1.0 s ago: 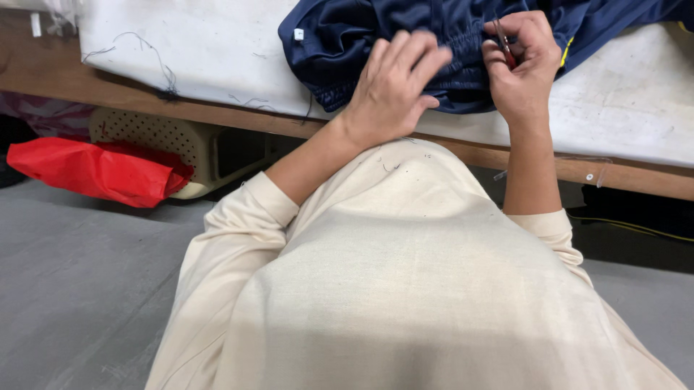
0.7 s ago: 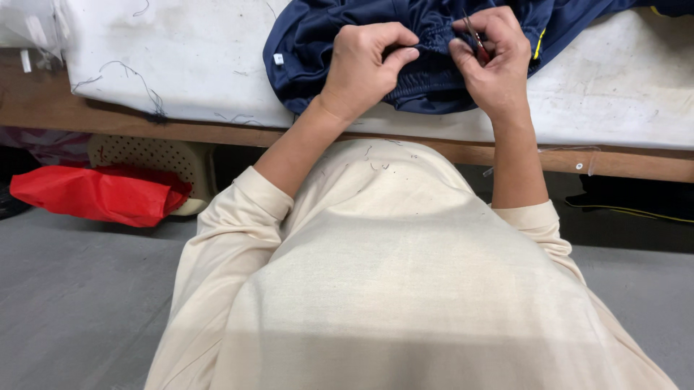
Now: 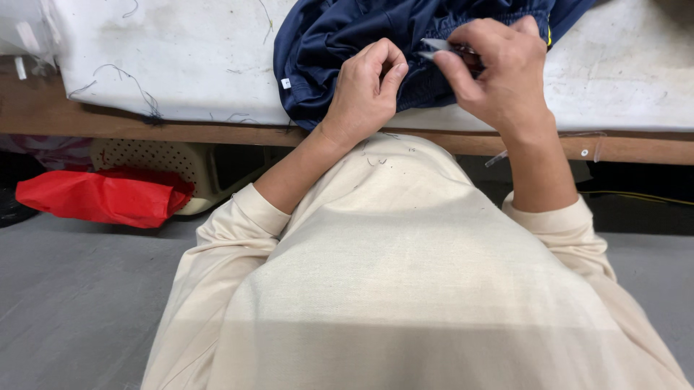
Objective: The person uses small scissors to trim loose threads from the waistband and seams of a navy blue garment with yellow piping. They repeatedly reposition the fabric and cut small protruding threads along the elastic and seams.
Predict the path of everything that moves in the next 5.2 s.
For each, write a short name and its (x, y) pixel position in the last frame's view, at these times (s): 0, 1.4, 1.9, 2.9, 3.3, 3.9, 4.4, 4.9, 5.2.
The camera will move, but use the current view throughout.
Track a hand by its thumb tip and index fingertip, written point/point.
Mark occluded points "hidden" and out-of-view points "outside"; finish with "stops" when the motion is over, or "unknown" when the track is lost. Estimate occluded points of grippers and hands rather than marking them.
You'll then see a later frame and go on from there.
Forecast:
navy blue garment with yellow piping: (423, 32) (416, 42) (414, 40) (411, 40) (407, 41) (403, 39) (406, 41) (400, 54) (416, 46)
small red-handled thread scissors: (450, 51) (442, 69) (447, 63) (440, 60) (433, 63) (416, 71) (419, 72) (440, 56) (461, 37)
left hand: (404, 63)/(397, 68) (409, 67)/(403, 77) (409, 65)/(402, 76) (403, 63)/(396, 76) (399, 59)/(394, 73) (396, 55)/(391, 69) (395, 57)/(390, 68) (331, 22)/(330, 31) (384, 102)/(389, 60)
right hand: (443, 58)/(457, 56) (437, 72)/(453, 67) (431, 75)/(446, 63) (426, 67)/(446, 52) (416, 76)/(428, 61) (416, 74)/(429, 61) (420, 73)/(430, 66) (431, 58)/(445, 59) (438, 79)/(462, 25)

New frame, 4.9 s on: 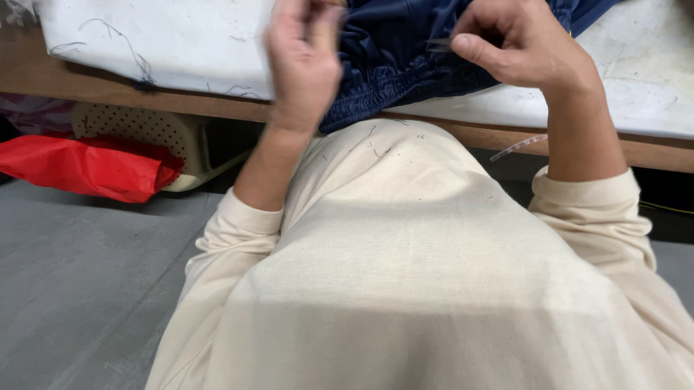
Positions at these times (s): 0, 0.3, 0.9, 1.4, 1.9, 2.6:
navy blue garment with yellow piping: (412, 38) (429, 31) outside outside outside outside
small red-handled thread scissors: (453, 43) (477, 25) (486, 2) (514, 72) (441, 62) (464, 43)
left hand: outside/(344, 5) (391, 88)/(401, 43) (324, 11)/outside outside/(364, 23) (394, 44)/(408, 46) (380, 27)/(397, 40)
right hand: (445, 44)/(458, 47) (449, 68)/(479, 12) outside (472, 63)/(480, 59) (428, 35)/(428, 31) (443, 40)/(466, 43)

